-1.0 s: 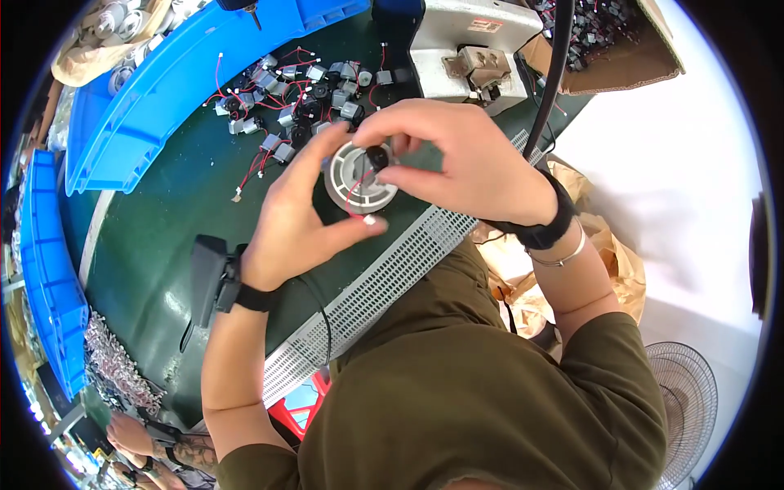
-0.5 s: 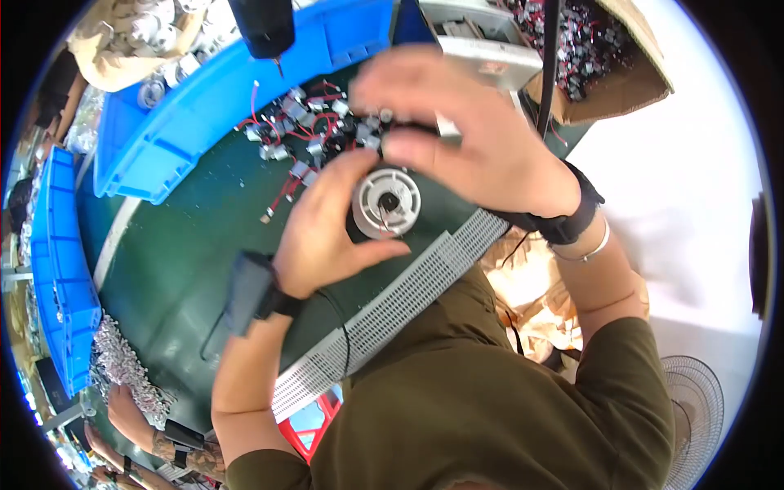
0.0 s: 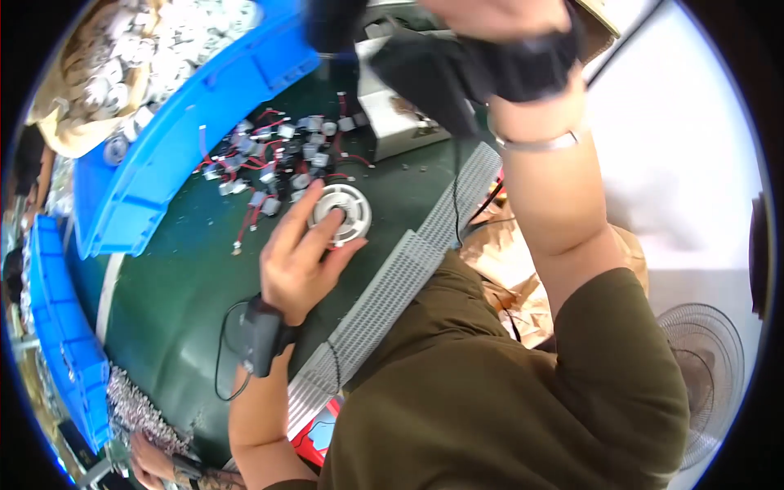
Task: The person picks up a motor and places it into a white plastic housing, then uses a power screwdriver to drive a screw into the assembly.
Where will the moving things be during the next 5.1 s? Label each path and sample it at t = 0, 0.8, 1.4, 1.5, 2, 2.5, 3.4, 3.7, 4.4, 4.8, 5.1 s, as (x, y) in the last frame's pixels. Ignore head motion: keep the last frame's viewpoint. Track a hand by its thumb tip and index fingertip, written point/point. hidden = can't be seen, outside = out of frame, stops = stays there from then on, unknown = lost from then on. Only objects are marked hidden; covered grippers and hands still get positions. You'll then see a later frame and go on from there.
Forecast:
white round plastic housing: (341, 214) (328, 224) (334, 219) (335, 218) (344, 215) (346, 216) (129, 355) hidden hidden hidden hidden
small motor with red and black wires: (338, 213) (326, 226) (334, 219) (335, 218) (341, 216) (342, 215) hidden hidden hidden hidden hidden
black power screwdriver: (333, 22) (456, 72) (425, 95) (376, 107) (380, 116) (383, 126) (208, 30) stops
white round plastic housing: hidden hidden hidden hidden hidden hidden hidden hidden (147, 82) (127, 212) (338, 214)
small motor with red and black wires: hidden hidden hidden hidden hidden hidden hidden hidden hidden (264, 148) (305, 146)
left hand: (354, 242)/(336, 215) (334, 248)/(322, 223) (346, 241)/(333, 218) (347, 242)/(333, 219) (356, 241)/(339, 219) (356, 241)/(337, 218) (88, 309)/(68, 307) (120, 141)/(113, 133) (159, 84)/(143, 70) (131, 233)/(113, 181) (352, 240)/(322, 194)

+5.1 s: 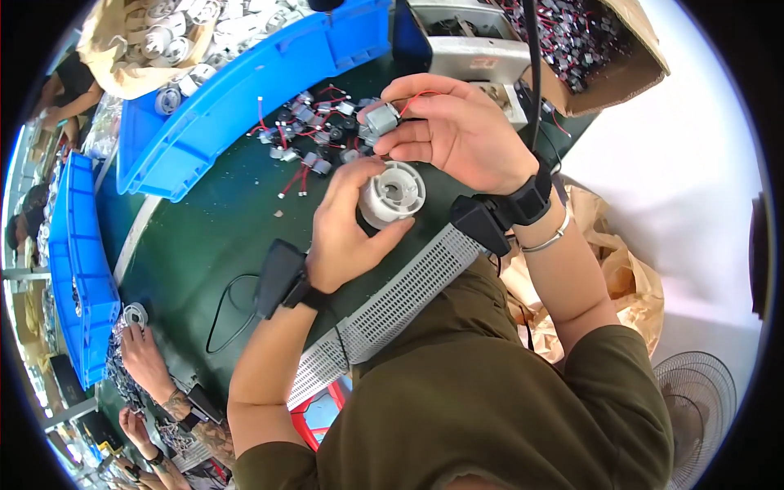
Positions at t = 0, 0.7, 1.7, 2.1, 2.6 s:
black power screwdriver: (325, 4) (325, 4) outside (511, 55) (525, 83)
white round plastic housing: (393, 194) (385, 202) (397, 197) (380, 195) (379, 202)
small motor with red and black wires: (381, 120) (395, 190) (397, 196) (379, 196) (377, 203)
left hand: (401, 221)/(382, 170) (405, 218)/(385, 166) (403, 235)/(403, 202) (384, 221)/(384, 193) (378, 227)/(380, 196)
right hand: (416, 102)/(384, 92) (393, 200)/(391, 180) outside outside (516, 43)/outside

